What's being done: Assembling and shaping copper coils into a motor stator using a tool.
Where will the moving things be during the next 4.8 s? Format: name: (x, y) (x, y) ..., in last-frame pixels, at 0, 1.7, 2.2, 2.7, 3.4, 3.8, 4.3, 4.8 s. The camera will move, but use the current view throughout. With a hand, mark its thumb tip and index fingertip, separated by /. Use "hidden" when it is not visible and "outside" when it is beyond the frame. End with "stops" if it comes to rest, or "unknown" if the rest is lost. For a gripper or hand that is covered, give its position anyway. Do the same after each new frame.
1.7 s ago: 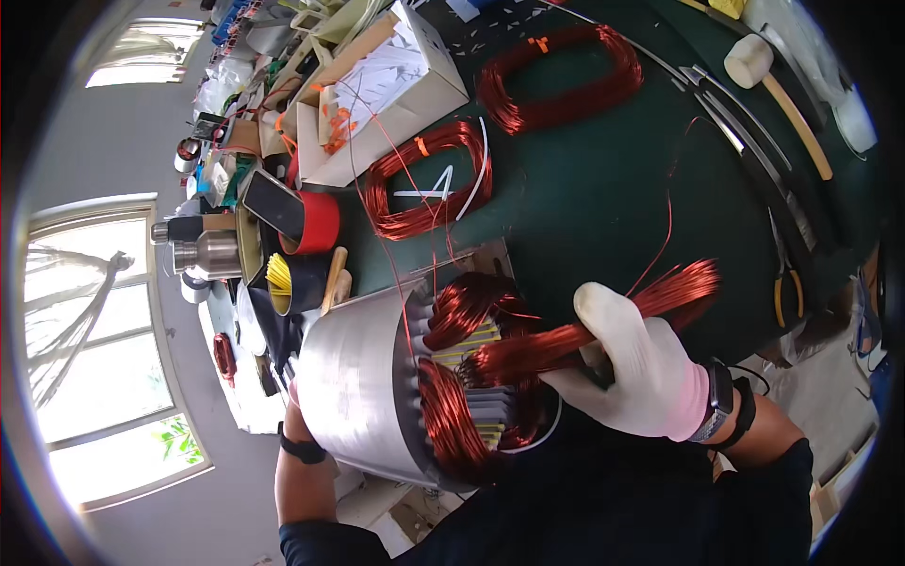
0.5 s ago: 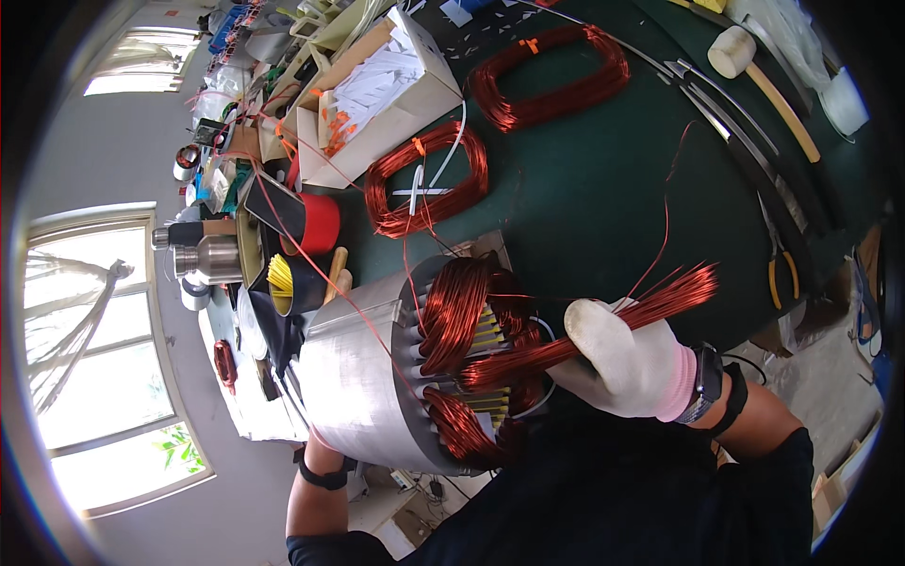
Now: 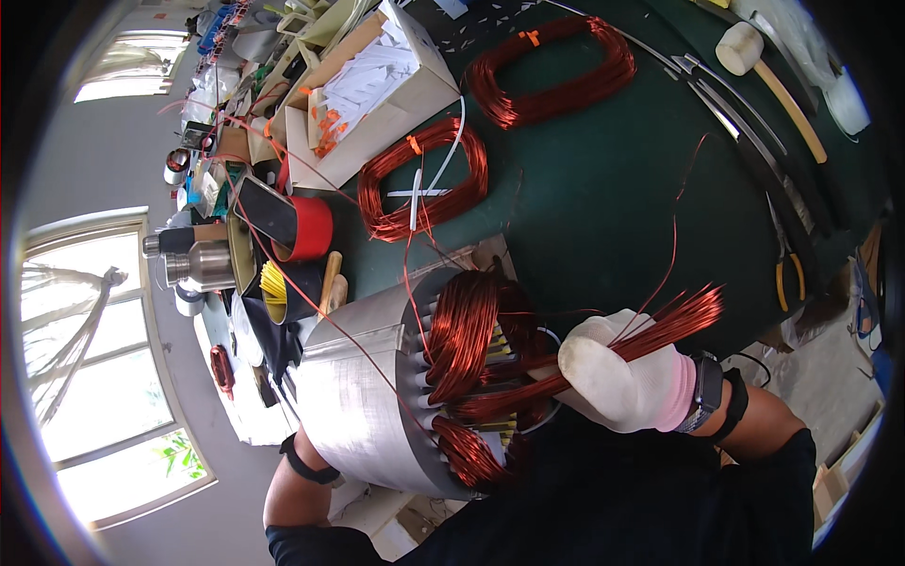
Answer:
copper wire coil: (587, 362) (546, 345) (534, 367) (505, 380) (521, 379) (520, 388) (521, 385) (505, 398)
right hand: (548, 381)/(542, 366) (534, 401)/(500, 380) (556, 368)/(539, 334) (539, 364)/(521, 357) (550, 362)/(534, 340) (548, 365)/(535, 348) (547, 364)/(533, 339) (543, 372)/(541, 362)

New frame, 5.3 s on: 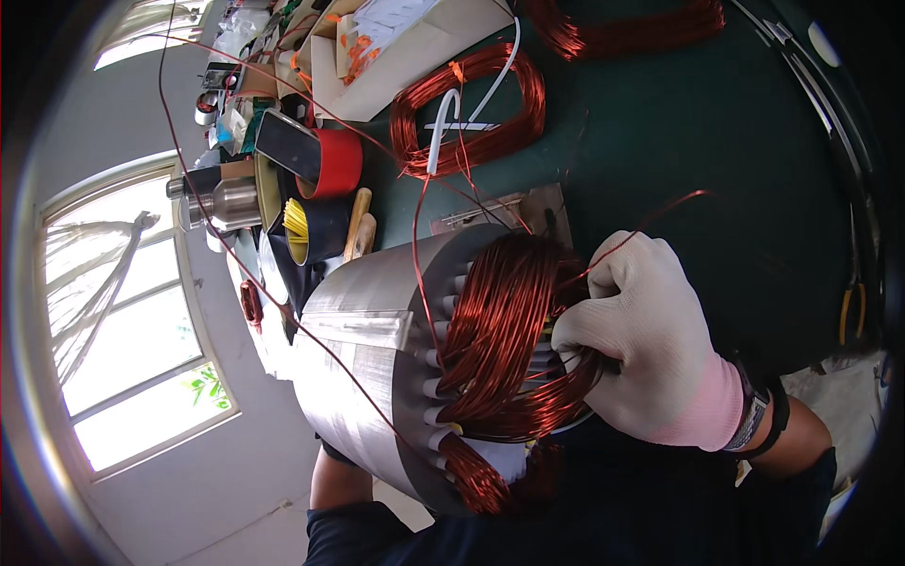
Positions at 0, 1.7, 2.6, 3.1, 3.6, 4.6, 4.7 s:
grey steel motor stator with copper windings: hidden hidden hidden (423, 338) (427, 337) (453, 310) (456, 312)
copper wire coil: (537, 403) (530, 354) (532, 333) (533, 316) (537, 313) (566, 299) (573, 305)
right hand: (586, 359)/(577, 350) (599, 345)/(597, 259) (572, 228)/(587, 216) (580, 301)/(585, 243) (614, 325)/(605, 257) (562, 333)/(529, 304) (557, 340)/(524, 315)

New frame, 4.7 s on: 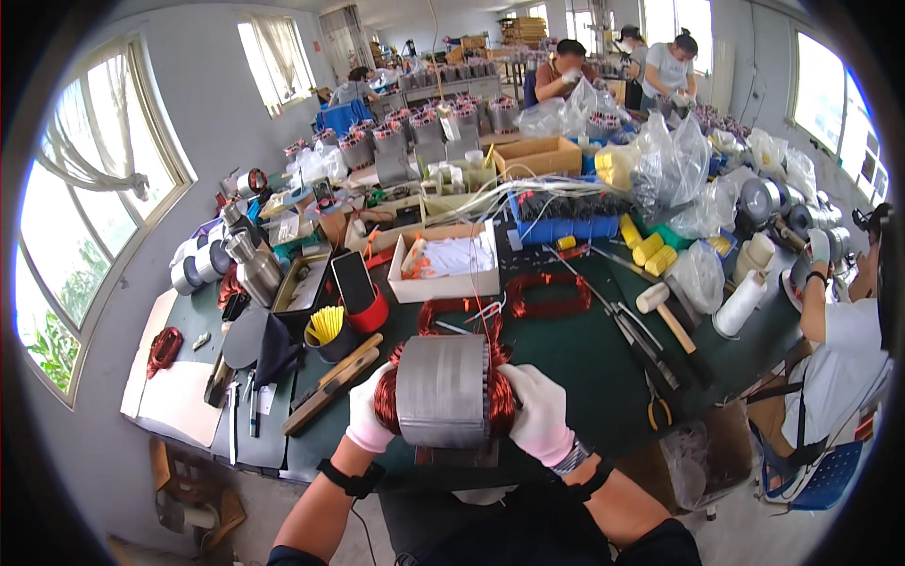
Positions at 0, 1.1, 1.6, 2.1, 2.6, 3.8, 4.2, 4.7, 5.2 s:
grey steel motor stator with copper windings: (444, 391) (471, 389) (475, 388) stops
copper wire coil: (502, 393) (528, 373) (531, 370) (534, 373) (535, 372) (533, 376) (533, 374) (534, 373) (540, 369)
left hand: (414, 390)/(404, 362) (427, 397)/(424, 378) (423, 391)/(427, 373) (425, 393)/(431, 376) (439, 390)/(435, 363) (416, 384)/(416, 363) (405, 382)/(410, 372) (401, 391)/(404, 376) (405, 377)/(407, 375)
right hand: (499, 396)/(498, 366) (504, 388)/(508, 379) (513, 388)/(512, 380) (518, 389)/(515, 382) (516, 391)/(503, 376) (510, 392)/(505, 380) (511, 389)/(506, 378) (511, 389)/(504, 376) (511, 392)/(499, 369)

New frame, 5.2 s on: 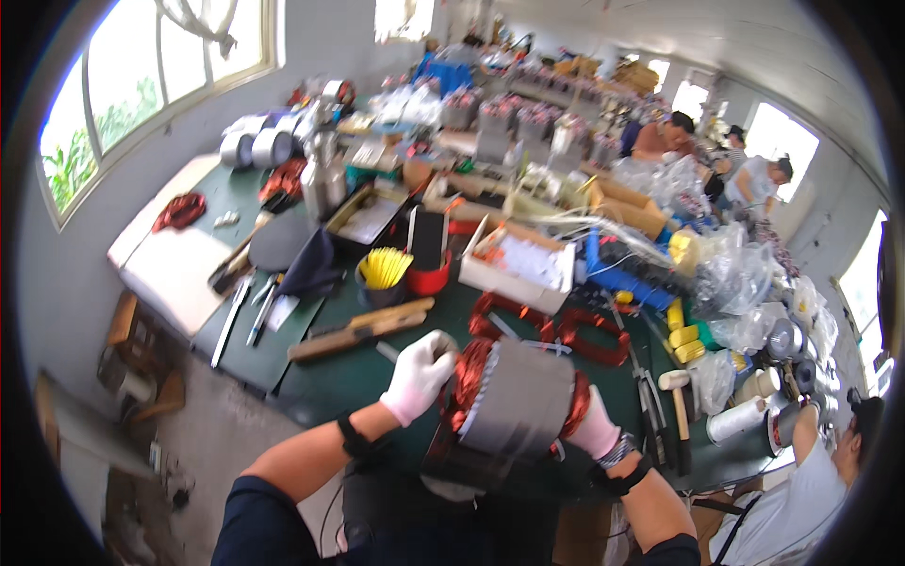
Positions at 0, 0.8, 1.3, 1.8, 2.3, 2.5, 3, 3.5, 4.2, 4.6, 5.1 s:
grey steel motor stator with copper windings: (515, 398) (540, 399) (523, 412) (526, 397) (523, 405) (524, 405) stops
copper wire coil: (577, 403) (480, 380) (457, 394) (480, 363) (504, 346) (506, 345) (512, 341) (511, 341) hidden hidden hidden
left hand: (451, 357)/(453, 355) (446, 335)/(450, 332) (497, 233)/(500, 232) (479, 380)/(480, 360) (480, 374)/(492, 367) (481, 375)/(493, 366) (484, 372)/(496, 362) (484, 374)/(496, 361) (484, 380)/(496, 358) (482, 381)/(494, 360) (488, 370)/(500, 364)

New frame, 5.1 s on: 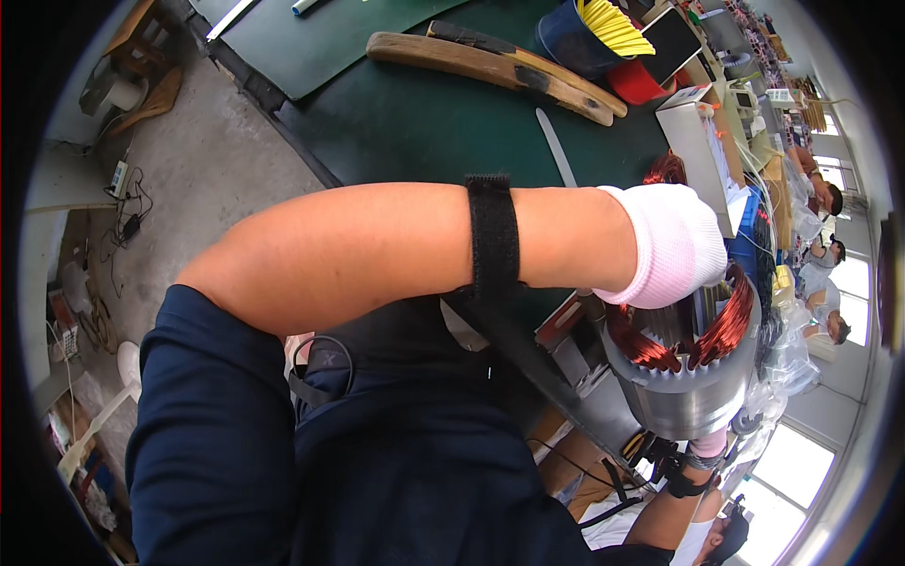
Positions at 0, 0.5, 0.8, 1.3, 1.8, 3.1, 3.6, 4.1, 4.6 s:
grey steel motor stator with copper windings: (683, 357) (686, 357) (688, 357) (686, 359) (684, 359) (672, 339) (612, 293) (599, 274) (669, 334)
copper wire coil: hidden hidden hidden hidden (719, 273) (694, 247) (598, 190) (590, 175) (665, 246)
long black slot tool with pointed blade: hidden hidden hidden hidden hidden hidden (691, 424) (672, 404) hidden
left hand: (668, 270)/(679, 270) (659, 273)/(653, 270) (665, 266)/(666, 264) (678, 269)/(679, 268) (669, 273)/(680, 277) (642, 254)/(650, 254) (612, 195)/(623, 194) (596, 206)/(620, 187) (637, 254)/(636, 249)

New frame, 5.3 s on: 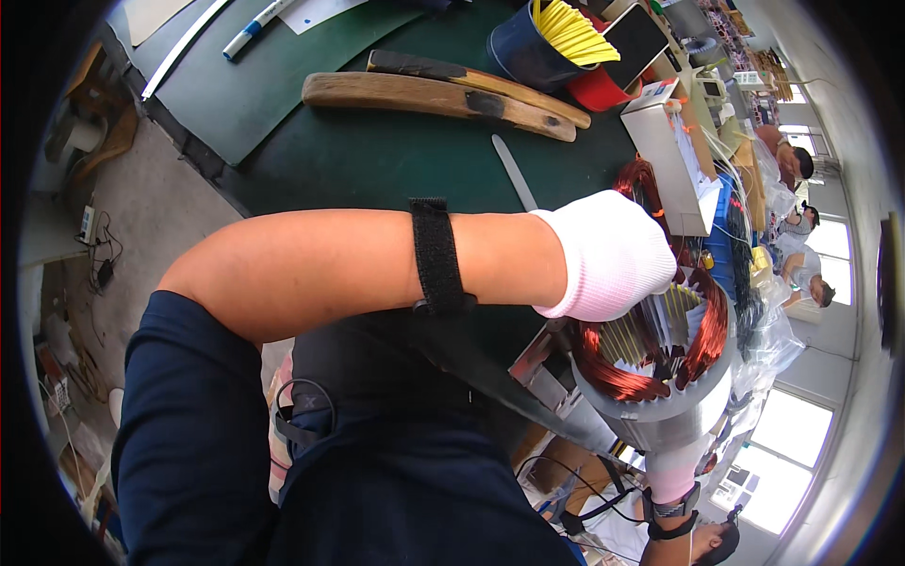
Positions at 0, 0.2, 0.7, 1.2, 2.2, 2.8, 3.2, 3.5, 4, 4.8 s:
grey steel motor stator with copper windings: (655, 361) (655, 360) (657, 356) (655, 354) (654, 354) (651, 347) (652, 350) (654, 348) (650, 350) (519, 269)
copper wire coil: (676, 266) (677, 271) (673, 274) (674, 276) (671, 276) (653, 267) (651, 274) (650, 268) (648, 274) hidden
long black slot tool with pointed blade: hidden hidden hidden hidden hidden (661, 379) (655, 387) (660, 396) (652, 391) (680, 424)
left hand: (615, 285)/(623, 282) (615, 284)/(622, 283) (616, 278)/(629, 281) (612, 281)/(626, 283) (613, 283)/(623, 285) (617, 280)/(628, 257) (614, 284)/(621, 264) (618, 285)/(626, 264) (617, 284)/(628, 268) (533, 195)/(528, 206)
right hand: (652, 424)/(661, 400) (648, 401)/(656, 379) (666, 462)/(675, 453) (666, 451)/(670, 437) (654, 443)/(655, 427) (670, 459)/(670, 442) (648, 436)/(654, 416) (665, 458)/(671, 439) (655, 453)/(663, 440) (635, 430)/(637, 420)

